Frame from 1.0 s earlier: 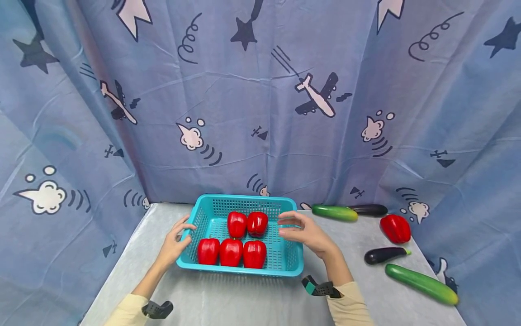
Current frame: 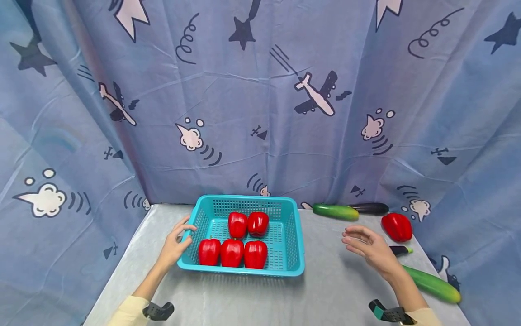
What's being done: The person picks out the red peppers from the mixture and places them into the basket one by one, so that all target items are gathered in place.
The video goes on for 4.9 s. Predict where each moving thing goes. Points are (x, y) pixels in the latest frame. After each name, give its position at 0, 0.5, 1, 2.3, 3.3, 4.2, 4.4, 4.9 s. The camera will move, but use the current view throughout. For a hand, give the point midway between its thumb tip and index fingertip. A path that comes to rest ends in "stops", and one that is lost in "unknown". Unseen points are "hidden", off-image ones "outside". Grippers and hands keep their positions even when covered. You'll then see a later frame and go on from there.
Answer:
red bell pepper: (396, 226) (396, 226) (396, 226) (396, 225) (392, 222) (383, 213) (382, 214) (376, 219)
right hand: (354, 234) (384, 231) (403, 226) (403, 220) (402, 218) (393, 208) (393, 210) (388, 214)

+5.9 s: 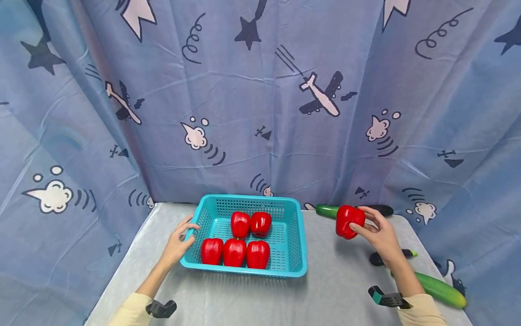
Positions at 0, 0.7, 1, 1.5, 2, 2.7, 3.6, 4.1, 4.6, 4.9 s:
red bell pepper: (350, 222) (322, 217) (310, 215) (293, 222) (284, 231) (283, 242) (282, 252) stops
right hand: (364, 214) (336, 210) (324, 207) (305, 215) (294, 224) (292, 236) (290, 246) stops

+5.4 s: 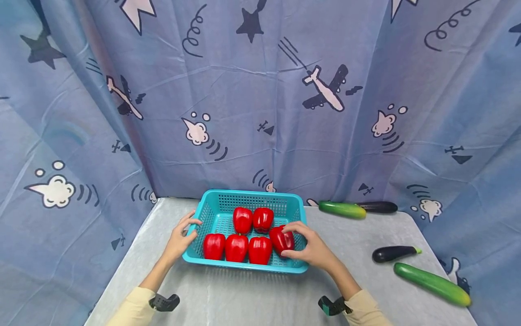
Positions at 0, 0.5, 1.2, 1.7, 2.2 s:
right hand: (291, 242) (282, 226) (274, 223) (273, 229) (272, 235)

